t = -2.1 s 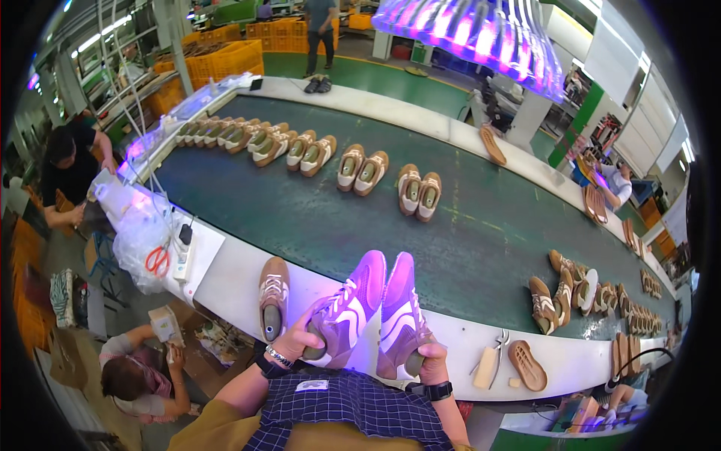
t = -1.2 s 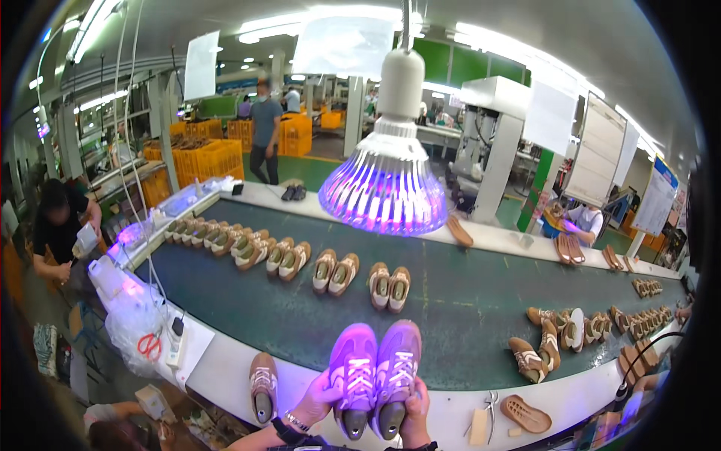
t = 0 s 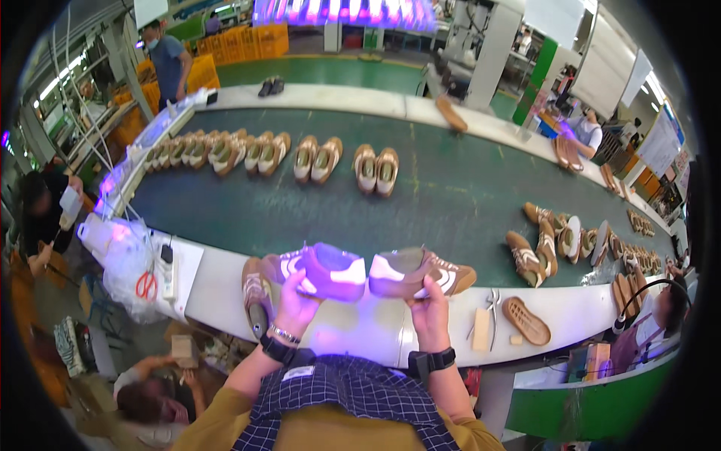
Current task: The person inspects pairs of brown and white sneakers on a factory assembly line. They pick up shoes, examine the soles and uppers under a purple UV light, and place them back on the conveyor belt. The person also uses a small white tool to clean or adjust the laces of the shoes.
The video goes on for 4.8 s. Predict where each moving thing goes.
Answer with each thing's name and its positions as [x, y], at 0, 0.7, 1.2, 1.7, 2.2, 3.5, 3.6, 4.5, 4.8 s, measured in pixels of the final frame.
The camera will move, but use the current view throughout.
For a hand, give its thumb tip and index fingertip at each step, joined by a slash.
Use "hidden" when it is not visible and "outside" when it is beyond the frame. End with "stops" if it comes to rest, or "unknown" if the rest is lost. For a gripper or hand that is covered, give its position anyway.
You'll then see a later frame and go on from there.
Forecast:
brown and white sneaker: [315, 272] [317, 282] [321, 286] [320, 288] [348, 295] [347, 305] [355, 302] [414, 200] [408, 181]
brown and white sneaker: [420, 274] [414, 290] [415, 293] [426, 296] [387, 306] [380, 306] [387, 303] [438, 200] [430, 181]
left hand: [303, 272]/[312, 260] [305, 280]/[312, 270] [308, 284]/[313, 275] [311, 285]/[315, 274] [339, 285]/[358, 285] [359, 323]/[345, 300] [365, 323]/[349, 299] [414, 213]/[402, 198] [410, 199]/[394, 194]
right hand: [427, 282]/[424, 270] [423, 294]/[419, 285] [424, 298]/[419, 290] [430, 300]/[427, 290] [407, 301]/[391, 293] [380, 311]/[379, 303] [387, 310]/[387, 302] [430, 211]/[439, 205] [416, 192]/[430, 191]

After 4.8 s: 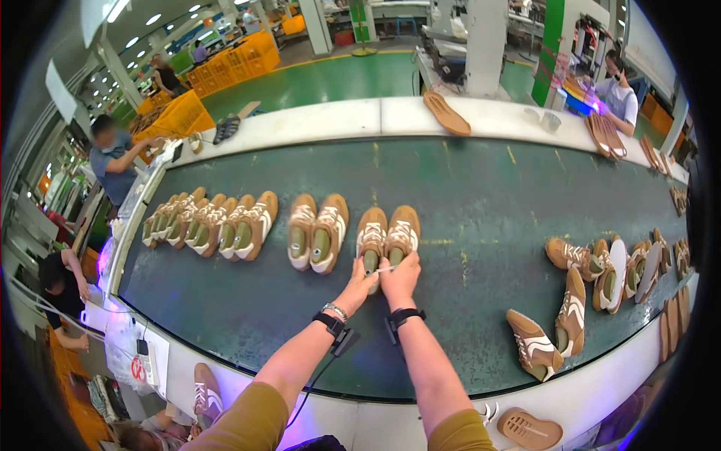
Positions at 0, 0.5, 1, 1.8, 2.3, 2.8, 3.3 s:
brown and white sneaker: [401, 242] [392, 256] stops
brown and white sneaker: [533, 344] [533, 344] [532, 332] [329, 407] [299, 413] [285, 408] hidden
small white tool: [381, 271] [456, 335] hidden hidden hidden hidden hidden
left hand: [374, 271]/[360, 257] [342, 335]/[346, 322] [297, 405]/[304, 395] outside/[314, 393] outside/[306, 427] [288, 433]/[293, 412] unknown
right hand: [385, 256]/[409, 249] [458, 321]/[477, 308] [522, 341]/[538, 326] [347, 415]/[338, 393] [317, 415]/[309, 400] [281, 414]/[285, 405] unknown

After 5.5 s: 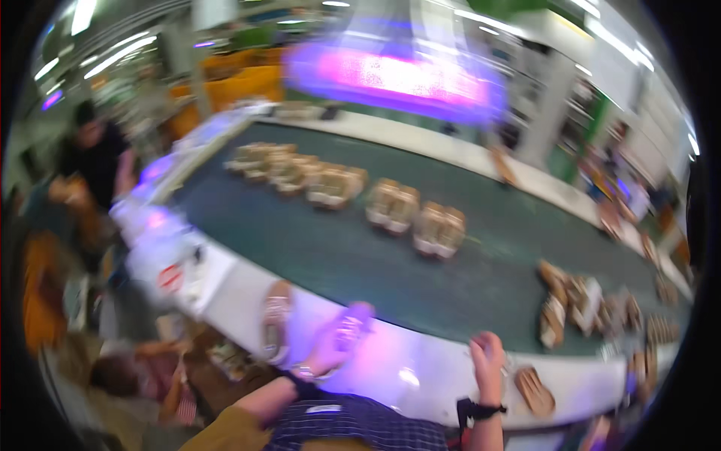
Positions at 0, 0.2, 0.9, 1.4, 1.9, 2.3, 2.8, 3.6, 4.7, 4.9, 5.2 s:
brown and white sneaker: [347, 333] [331, 334] [330, 340] [335, 337] [337, 334] [330, 333] [324, 328] stops
brown and white sneaker: [552, 319] [552, 319] [552, 319] [518, 312] [375, 343] [354, 343] [364, 337] [379, 324] [379, 327] [381, 328] [393, 346]
brown and white sneaker: [557, 280] [557, 280] [557, 280] [557, 280] [557, 280] [557, 280] [557, 280] [552, 270] [531, 286] [531, 289] [508, 309]
left hand: [353, 356]/[351, 331] [337, 354]/[323, 327] [340, 362]/[315, 338] [345, 359]/[322, 333] [345, 355]/[323, 332] [337, 355]/[317, 330] [362, 354]/[350, 326] [355, 363]/[341, 335] [358, 363]/[341, 336] [359, 360]/[342, 332] [374, 379]/[367, 346]
right hand: [472, 346]/[479, 336] [497, 337]/[510, 331] [528, 326]/[556, 316] [521, 315]/[512, 316] [378, 359]/[397, 340] [351, 366]/[370, 350] [462, 324]/[458, 325] [553, 283]/[565, 276] [528, 305]/[538, 300] [525, 303]/[530, 300] [512, 328]/[505, 320]

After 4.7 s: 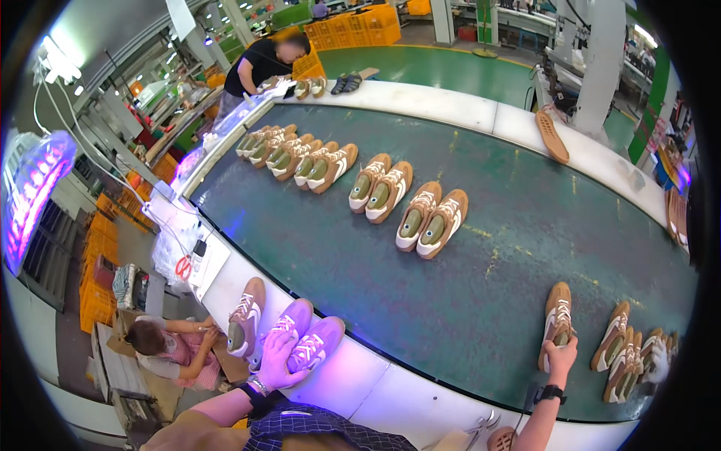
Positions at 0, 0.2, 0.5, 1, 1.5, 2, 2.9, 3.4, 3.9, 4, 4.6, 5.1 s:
brown and white sneaker: [313, 347] [313, 348] [328, 365] [301, 358] [262, 350] [265, 359] [268, 314] [276, 316] stops
brown and white sneaker: [555, 325] [553, 328] [493, 363] [340, 396] [271, 380] [276, 385] [335, 368] [334, 368] [335, 370] stops
left hand: [308, 372]/[297, 342] [310, 369]/[297, 339] [321, 392]/[319, 359] [283, 386]/[302, 344] [243, 383]/[266, 337] [233, 344]/[278, 342] [252, 312]/[266, 303] [262, 314]/[275, 308] stops
right hand: [551, 342]/[567, 336] [548, 339]/[558, 334] [505, 381]/[505, 365] [362, 423]/[385, 384] [302, 415]/[328, 375] [327, 394]/[324, 369] [373, 376]/[387, 357] [369, 375]/[378, 359] stops

